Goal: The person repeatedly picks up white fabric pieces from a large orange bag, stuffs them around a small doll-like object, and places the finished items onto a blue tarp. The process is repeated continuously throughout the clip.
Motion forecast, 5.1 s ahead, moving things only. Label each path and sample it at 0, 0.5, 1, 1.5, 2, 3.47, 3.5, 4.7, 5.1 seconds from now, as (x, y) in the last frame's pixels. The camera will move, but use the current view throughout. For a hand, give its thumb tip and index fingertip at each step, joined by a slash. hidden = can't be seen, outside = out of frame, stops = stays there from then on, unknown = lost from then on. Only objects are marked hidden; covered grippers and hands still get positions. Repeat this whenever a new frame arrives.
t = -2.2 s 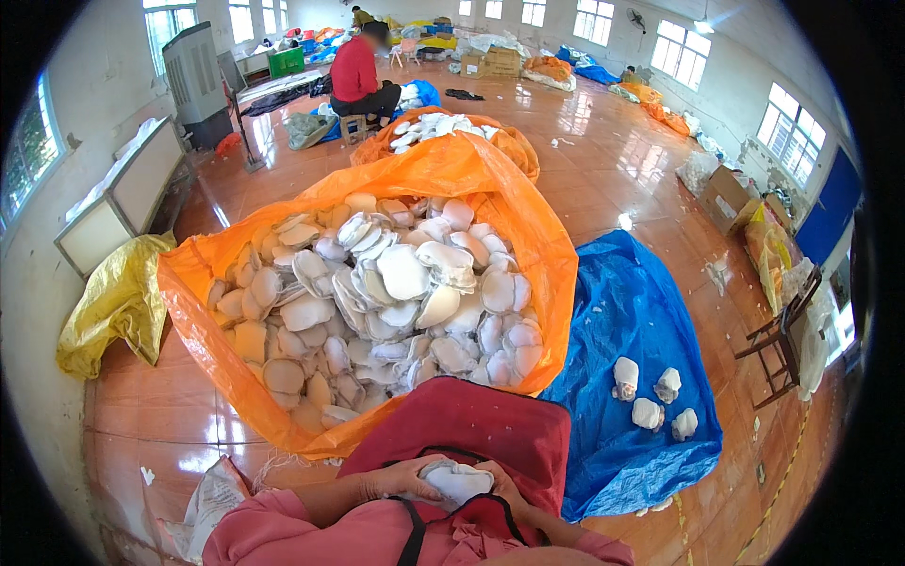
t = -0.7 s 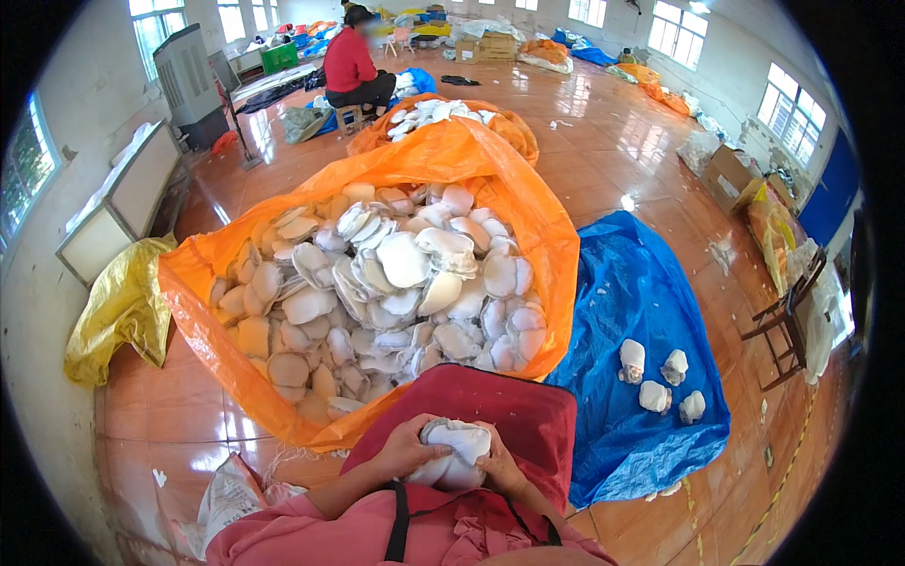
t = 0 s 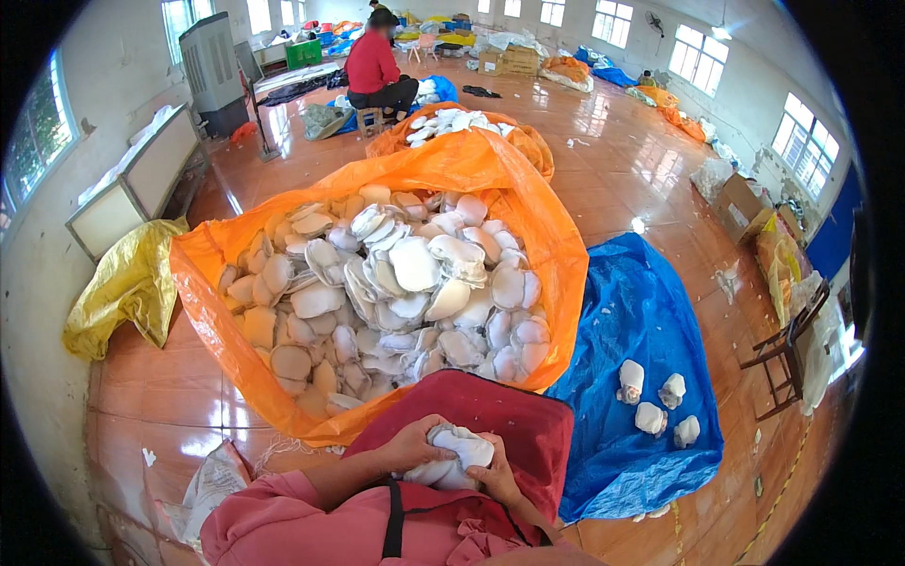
white fabric plush bundle: (455, 456) (457, 460) (457, 453) (468, 450) (449, 423) (429, 431) (428, 428) (462, 441) (462, 443)
left hand: (453, 455)/(452, 432) (454, 463)/(447, 437) (457, 450)/(450, 429) (471, 456)/(457, 432) (457, 421)/(443, 397) (429, 434)/(423, 397) (430, 430)/(420, 393) (441, 437)/(450, 423) (447, 424)/(444, 415)
right hand: (464, 470)/(477, 436) (459, 476)/(475, 446) (455, 461)/(474, 438) (456, 452)/(479, 433) (445, 418)/(462, 399) (444, 427)/(447, 408) (447, 423)/(449, 403) (473, 449)/(480, 415) (471, 446)/(480, 416)

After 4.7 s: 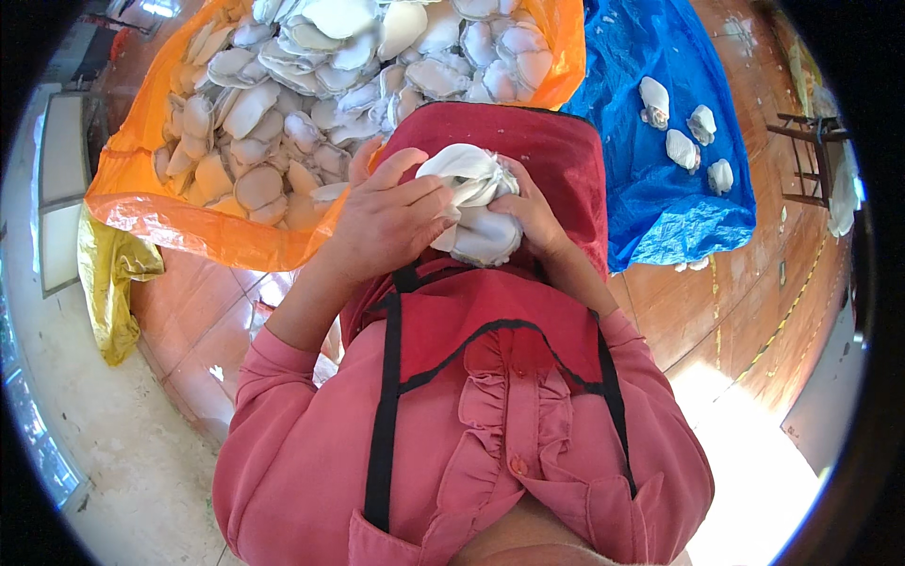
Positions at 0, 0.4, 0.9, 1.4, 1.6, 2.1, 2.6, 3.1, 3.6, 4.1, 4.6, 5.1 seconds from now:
white fabric plush bundle: (471, 202) (472, 204) (470, 193) (469, 204) (471, 190) (486, 191) (489, 197) (511, 189) (484, 183) (484, 203) (469, 206) (471, 205)
left hand: (438, 209)/(444, 187) (442, 186)/(435, 174) (443, 169)/(436, 166) (439, 181)/(434, 177) (446, 182)/(440, 175) (487, 171)/(481, 170) (513, 177)/(506, 178) (497, 159)/(477, 129) (476, 173)/(465, 137) (472, 190)/(470, 167) (470, 193)/(463, 163) (476, 166)/(472, 157)
right hand: (490, 206)/(486, 157) (486, 204)/(486, 158) (479, 201)/(492, 160) (485, 224)/(474, 172) (486, 200)/(481, 156) (492, 182)/(487, 172) (503, 187)/(492, 173) (536, 170)/(528, 164) (494, 190)/(493, 161) (503, 185)/(504, 159) (492, 193)/(488, 176) (489, 188)/(484, 169)

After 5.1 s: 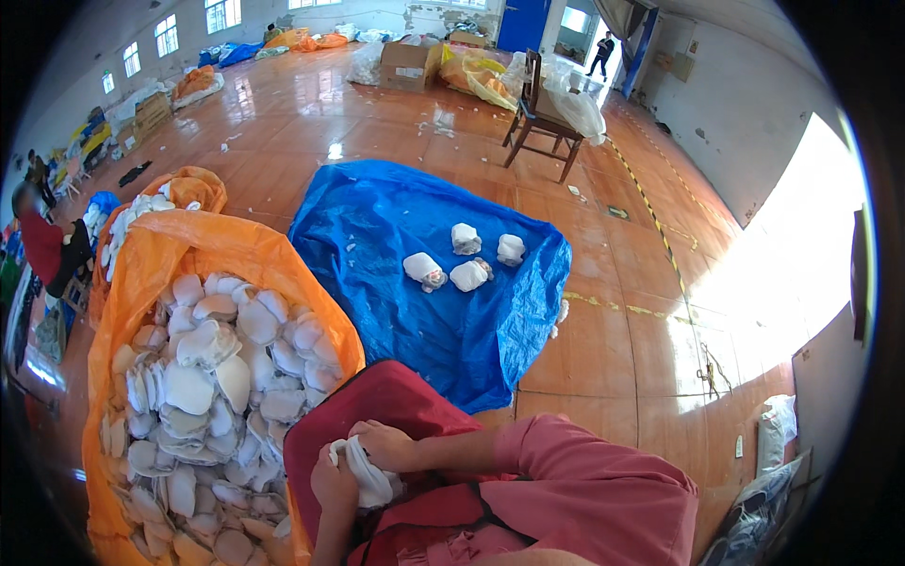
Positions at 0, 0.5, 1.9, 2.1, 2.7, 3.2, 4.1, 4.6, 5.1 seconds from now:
white fabric plush bundle: (366, 473) (353, 467) (345, 475) (346, 486) (343, 479) (352, 485) (316, 445) (329, 438) (351, 435)
left hand: (343, 451)/(337, 446) (327, 439)/(322, 431) (320, 437)/(318, 439) (331, 446)/(328, 448) (319, 439)/(316, 450) (333, 441)/(334, 450) (367, 439)/(357, 421) (367, 439)/(362, 427) (384, 448)/(369, 428)
right hand: (368, 453)/(355, 444) (348, 450)/(341, 442) (368, 458)/(358, 455) (375, 474)/(374, 472) (362, 466)/(360, 459) (375, 481)/(369, 471) (352, 434)/(347, 430) (360, 440)/(366, 437) (369, 444)/(373, 439)

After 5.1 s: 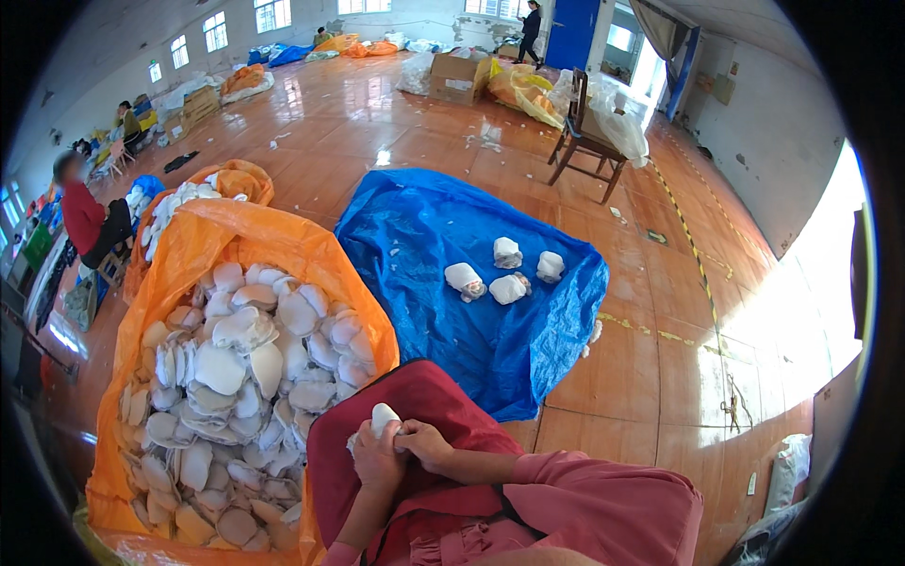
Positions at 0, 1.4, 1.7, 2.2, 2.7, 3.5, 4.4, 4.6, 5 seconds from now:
white fabric plush bundle: (376, 430) (424, 419) (428, 418) (434, 420) (432, 422) (398, 408) (414, 410) (413, 417) (418, 408)
left hand: (407, 445)/(394, 424) (438, 411)/(419, 385) (442, 408)/(435, 377) (452, 417)/(430, 389) (447, 418)/(427, 378) (441, 416)/(436, 393) (425, 411)/(420, 383) (428, 418)/(422, 382) (432, 408)/(423, 380)
right hand: (392, 441)/(397, 436) (432, 397)/(437, 388) (441, 398)/(444, 391) (448, 403)/(456, 392) (438, 406)/(448, 399) (432, 412)/(431, 410) (421, 403)/(416, 401) (418, 401)/(412, 397) (427, 398)/(428, 394)

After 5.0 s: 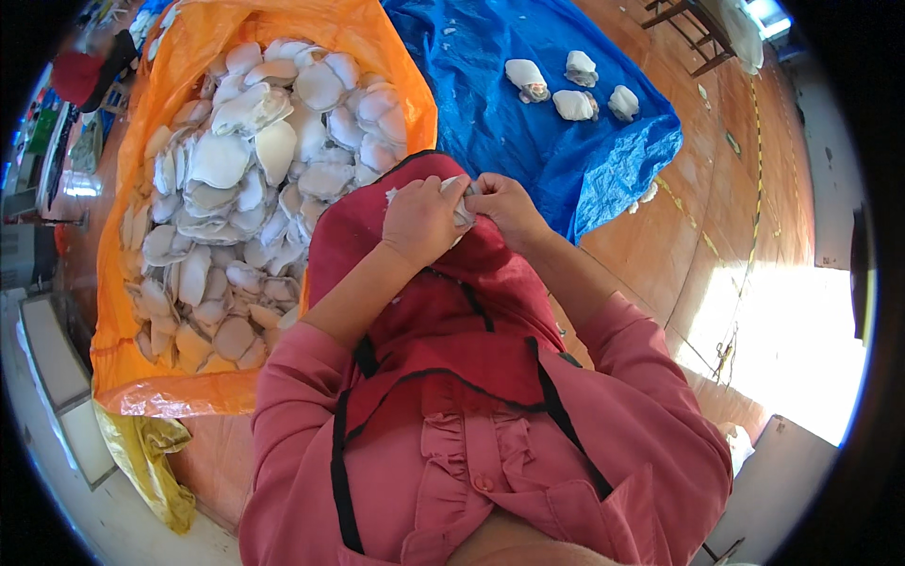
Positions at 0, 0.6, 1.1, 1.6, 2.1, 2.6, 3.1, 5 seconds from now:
white fabric plush bundle: (451, 214) (446, 223) (443, 218) (443, 227) (448, 224) (445, 221) (430, 212) (463, 246)
left hand: (469, 218)/(466, 180) (468, 211)/(458, 175) (466, 214)/(452, 168) (457, 220)/(446, 181) (456, 208)/(450, 183) (446, 200)/(451, 192) (434, 227)/(438, 213) (449, 202)/(448, 199)
right hand: (465, 204)/(468, 199) (456, 197)/(462, 197) (452, 176)/(453, 180) (454, 172)/(454, 177) (443, 163)/(443, 171) (431, 160)/(437, 168) (457, 192)/(455, 170) (468, 237)/(460, 200)

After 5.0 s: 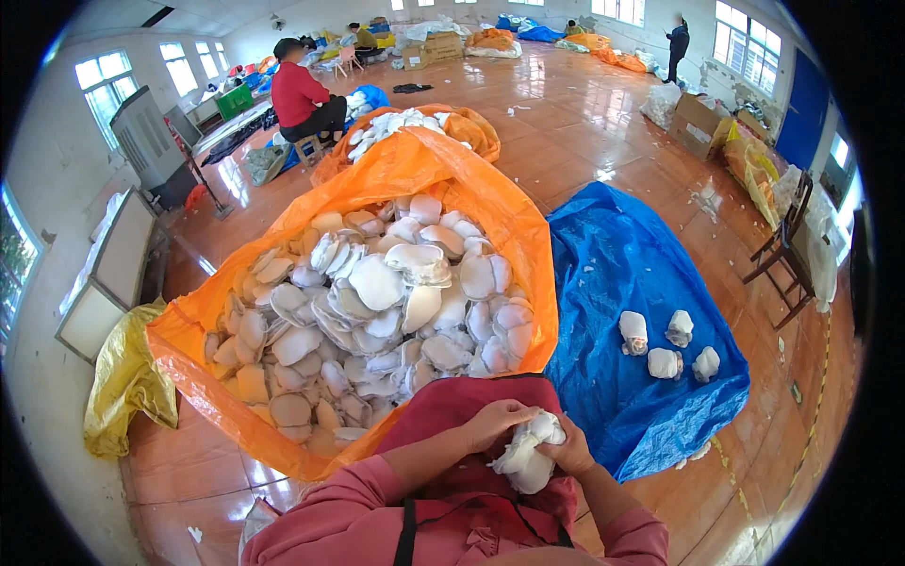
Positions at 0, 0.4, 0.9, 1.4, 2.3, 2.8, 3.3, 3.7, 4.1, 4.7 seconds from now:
white fabric plush bundle: (529, 451) (527, 450) (529, 453) (529, 463) (526, 469) (522, 470) (519, 473) (512, 475) (519, 476) (512, 473)
left hand: (535, 414)/(534, 413) (531, 436)/(528, 416) (524, 438)/(526, 430) (511, 459)/(519, 452) (513, 449)/(521, 445) (507, 452)/(518, 442) (517, 463)/(515, 449) (509, 468)/(514, 450) (510, 467)/(520, 457) (492, 467)/(507, 459)
right hand: (536, 446)/(543, 417) (533, 450)/(536, 420) (530, 450)/(541, 418) (557, 458)/(545, 435) (533, 475)/(531, 438) (524, 478)/(533, 439) (517, 472)/(539, 453) (519, 471)/(537, 461) (530, 479)/(536, 465) (525, 489)/(526, 461)

